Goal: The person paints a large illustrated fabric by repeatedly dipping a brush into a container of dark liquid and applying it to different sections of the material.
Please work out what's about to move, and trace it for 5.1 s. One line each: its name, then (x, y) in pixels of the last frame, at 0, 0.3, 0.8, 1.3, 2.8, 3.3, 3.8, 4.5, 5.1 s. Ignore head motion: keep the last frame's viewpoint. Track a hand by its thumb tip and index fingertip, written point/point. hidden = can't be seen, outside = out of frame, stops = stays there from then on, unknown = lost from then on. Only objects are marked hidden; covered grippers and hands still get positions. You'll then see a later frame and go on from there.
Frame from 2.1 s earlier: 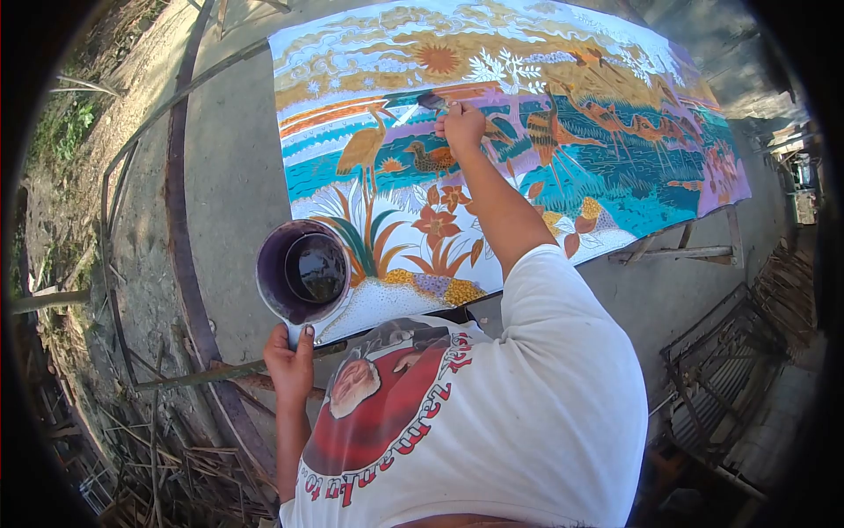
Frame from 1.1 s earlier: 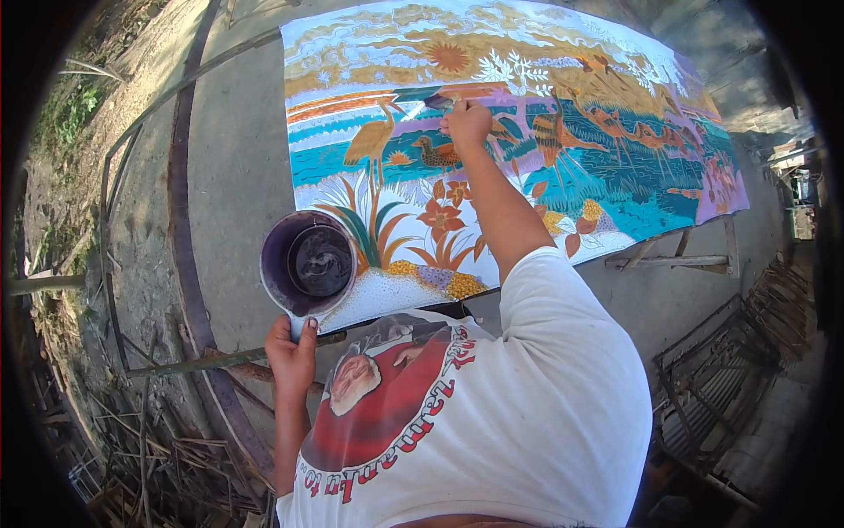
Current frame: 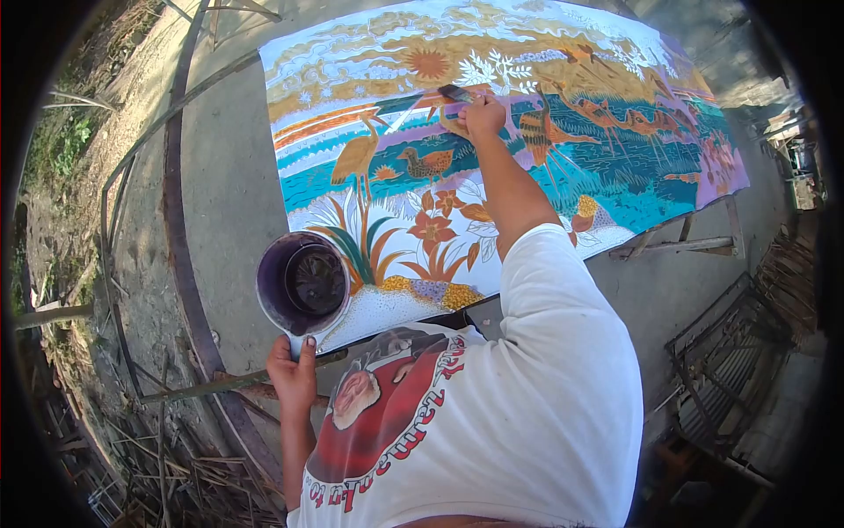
plastic dye scoop with handle: (303, 284) (302, 285) (300, 284) (292, 290) (304, 166) (280, 202) (272, 254) (270, 265) (266, 263)
flat paintbrush: (462, 95) (456, 96) (428, 97) (429, 90) (345, 117) (382, 78) (411, 78) (362, 89) (386, 95)
left hand: (310, 337)/(303, 352) (309, 336)/(302, 352) (307, 336)/(301, 352) (301, 341)/(297, 356) (301, 214)/(294, 225) (281, 254)/(277, 268) (279, 302)/(276, 315) (281, 312)/(278, 327) (274, 310)/(272, 326)
right hand: (477, 91)/(470, 94) (468, 91)/(459, 96) (434, 92)/(427, 98) (436, 86)/(430, 95) (389, 98)/(376, 103) (395, 72)/(389, 77) (426, 72)/(420, 75) (373, 75)/(372, 84) (396, 83)/(399, 89)

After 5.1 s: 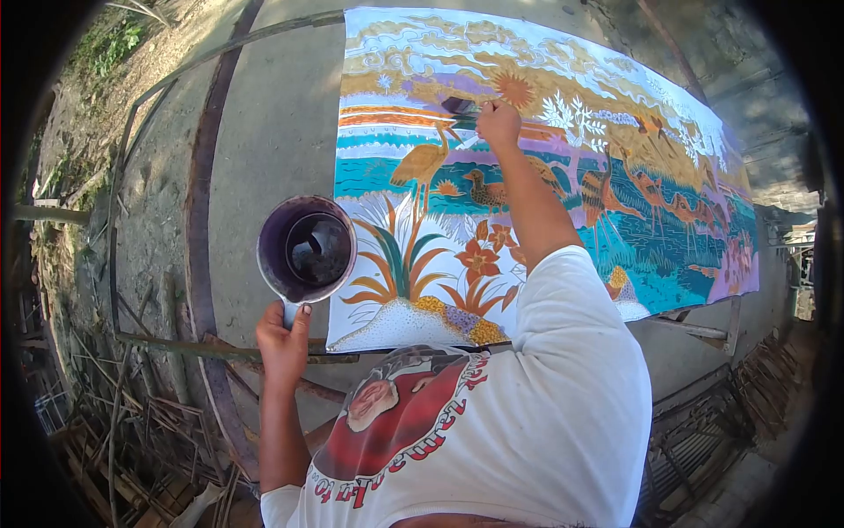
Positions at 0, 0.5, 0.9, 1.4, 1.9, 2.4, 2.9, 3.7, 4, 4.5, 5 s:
plastic dye scoop with handle: (306, 249) (335, 197) (334, 158) (288, 193) (272, 242) (262, 262) (267, 267) (262, 272) (265, 269) (270, 267) (280, 266)
flat paintbrush: (468, 107) (361, 187) (365, 113) (449, 108) (369, 91) (444, 105) (446, 103) (361, 93) (398, 79) (392, 82) (363, 95)
left hand: (303, 302)/(296, 318) (325, 248)/(313, 260) (324, 202)/(311, 218) (287, 242)/(280, 260) (276, 291)/(275, 305) (270, 309)/(270, 325) (275, 315)/(273, 328) (272, 318)/(271, 333) (274, 317)/(273, 329) (278, 314)/(276, 327) (283, 316)/(279, 330)
right hand: (483, 99)/(482, 106) (374, 168)/(364, 163) (408, 103)/(393, 108) (468, 102)/(460, 104) (380, 80)/(378, 84) (469, 98)/(462, 99) (476, 92)/(468, 94) (371, 78)/(369, 82) (407, 64)/(405, 69) (410, 69)/(403, 75) (396, 79)/(388, 80)

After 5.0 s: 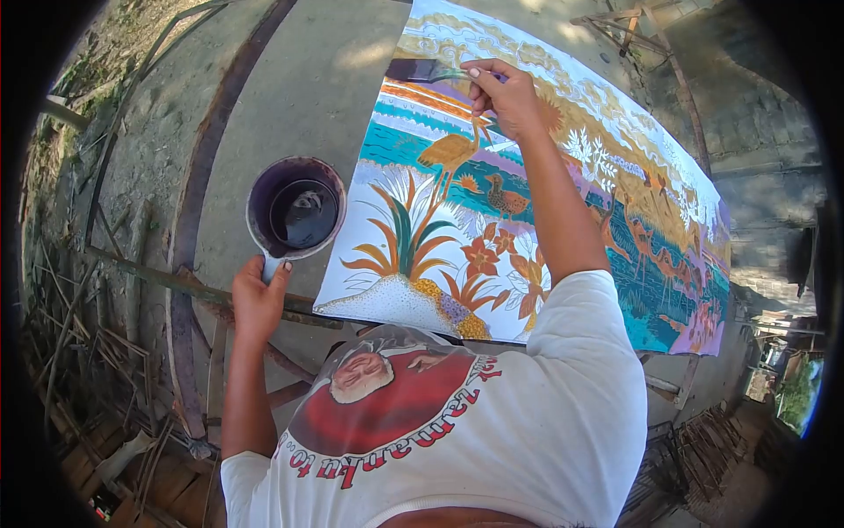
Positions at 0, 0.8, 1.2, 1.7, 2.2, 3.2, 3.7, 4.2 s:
plastic dye scoop with handle: (297, 209) (332, 187) (329, 188) (289, 216) (269, 235) (261, 251) (257, 254) (262, 248)
flat paintbrush: (437, 71) (356, 207) (362, 183) (508, 179) (482, 171) (414, 146) (427, 145) (418, 140)
left hand: (285, 261)/(276, 276) (318, 237)/(309, 249) (312, 238)/(305, 250) (276, 268)/(270, 283) (266, 288)/(259, 305) (261, 302)/(260, 316) (259, 306)/(256, 320) (262, 299)/(260, 314)
right hand: (473, 69)/(463, 67) (380, 200)/(370, 189) (410, 179)/(390, 177) (545, 201)/(530, 191) (509, 185)/(498, 179) (439, 145)/(428, 145) (453, 143)/(440, 143) (442, 138)/(432, 137)

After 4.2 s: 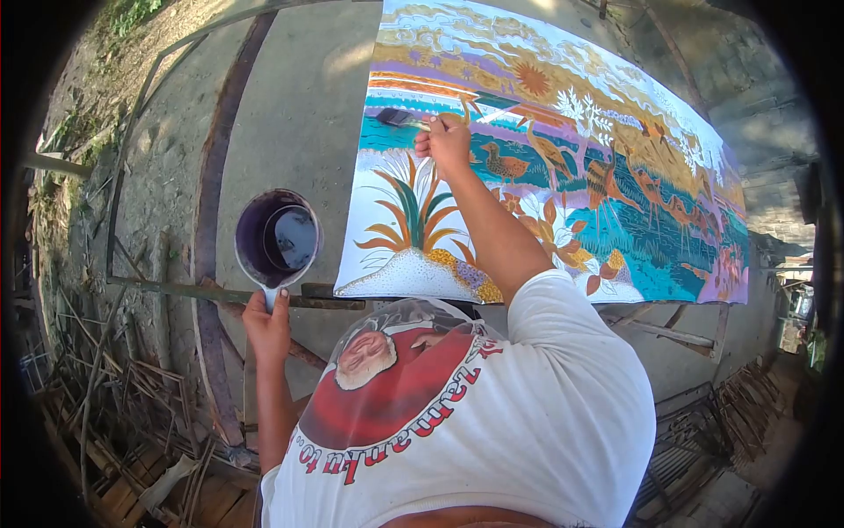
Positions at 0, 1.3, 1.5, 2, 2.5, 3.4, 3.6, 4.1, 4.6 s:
plastic dye scoop with handle: (277, 239) (285, 245) (289, 243) (304, 242) (316, 229) (300, 239) (300, 241) (310, 237) (293, 245)
flat paintbrush: (409, 120) (420, 138) (399, 130) (438, 130) (331, 238) (431, 143) (433, 157) (326, 228) (419, 146)
left hand: (282, 288)/(281, 302) (287, 293)/(286, 307) (290, 290)/(287, 303) (300, 289)/(294, 303) (309, 278)/(298, 291) (295, 286)/(287, 301) (295, 287)/(288, 301) (303, 284)/(295, 299) (289, 290)/(281, 305)
right hand: (431, 115)/(422, 116) (448, 132)/(437, 134) (416, 125)/(408, 127) (460, 117)/(452, 119) (340, 236)/(338, 227) (455, 139)/(447, 139) (456, 144)/(450, 149) (339, 240)/(338, 235) (448, 142)/(438, 142)

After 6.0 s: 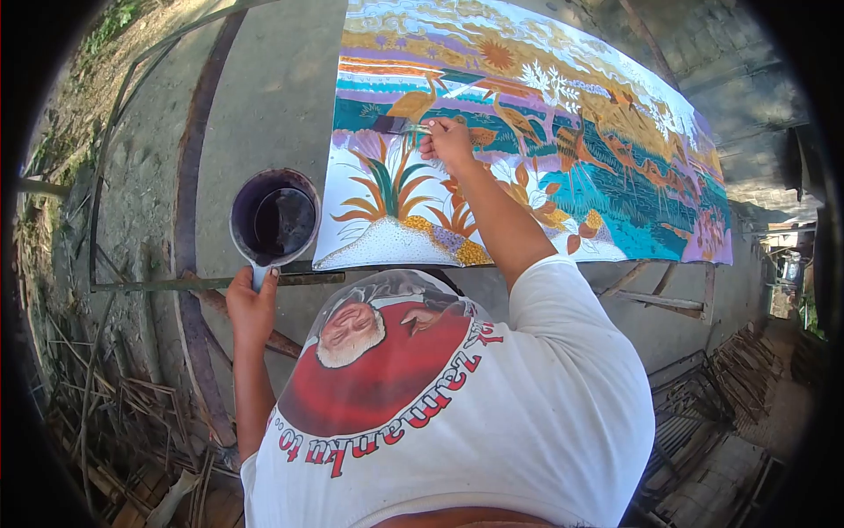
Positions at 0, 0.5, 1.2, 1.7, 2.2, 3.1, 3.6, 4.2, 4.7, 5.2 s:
plastic dye scoop with handle: (276, 219) (315, 214) (377, 218) (370, 240) (375, 264) (403, 257) (385, 268) (345, 297) (352, 293) (366, 305)
flat paintbrush: (405, 127) (412, 169) (489, 206) (499, 191) (490, 174) (476, 242) (491, 204) (462, 142) (435, 160) (443, 194)
left hand: (271, 266)/(265, 281) (296, 265)/(284, 275) (353, 265)/(341, 270) (362, 291)/(353, 303) (375, 317)/(367, 329) (399, 310)/(391, 319) (382, 321)/(373, 336) (358, 348)/(356, 359) (363, 346)/(361, 356) (371, 358)/(367, 370)
right hand: (430, 119)/(421, 120) (462, 157)/(446, 161) (532, 210)/(515, 207) (531, 185)/(522, 186) (510, 169)/(499, 171) (500, 214)/(485, 216) (528, 192)/(512, 193) (487, 138)/(477, 138) (463, 141)/(452, 146) (464, 174)/(457, 181)

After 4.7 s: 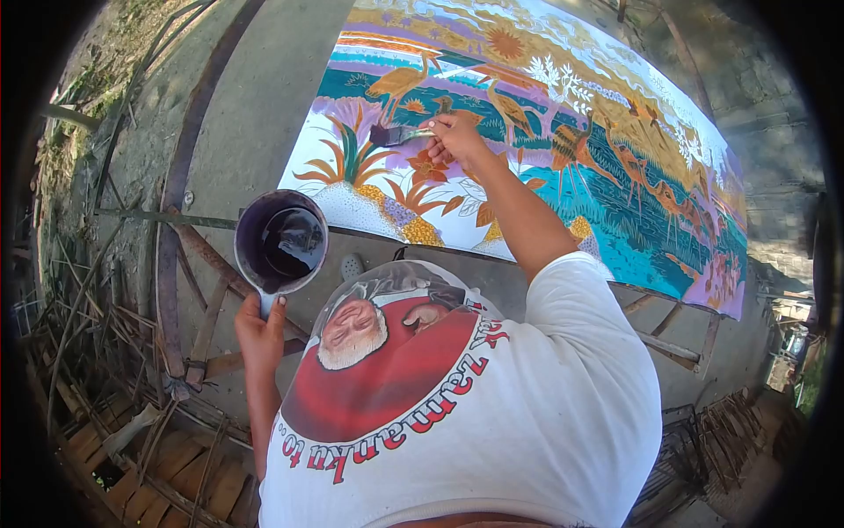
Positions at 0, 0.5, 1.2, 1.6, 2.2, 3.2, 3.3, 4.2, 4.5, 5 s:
plastic dye scoop with handle: (281, 243) (292, 257) (309, 262) (279, 285) (290, 289) (279, 272) (272, 275) (258, 294) (261, 288) (264, 283)
flat paintbrush: (405, 133) (402, 166) (351, 235) (391, 135) (335, 181) (300, 260) (303, 230) (323, 154) (332, 155) (300, 210)
left hand: (279, 295)/(277, 305) (284, 309)/(279, 321) (308, 315)/(299, 332) (289, 332)/(287, 347) (301, 334)/(299, 349) (281, 315)/(275, 326) (276, 317)/(272, 328) (264, 334)/(259, 350) (264, 327)/(259, 344) (262, 323)/(254, 334)
right hand: (435, 117)/(426, 121) (426, 148)/(421, 156) (388, 215)/(378, 222) (416, 126)/(406, 127) (364, 149)/(357, 156) (312, 240)/(307, 245) (330, 203)/(321, 209) (342, 133)/(336, 140) (355, 142)/(350, 147) (329, 186)/(326, 194)

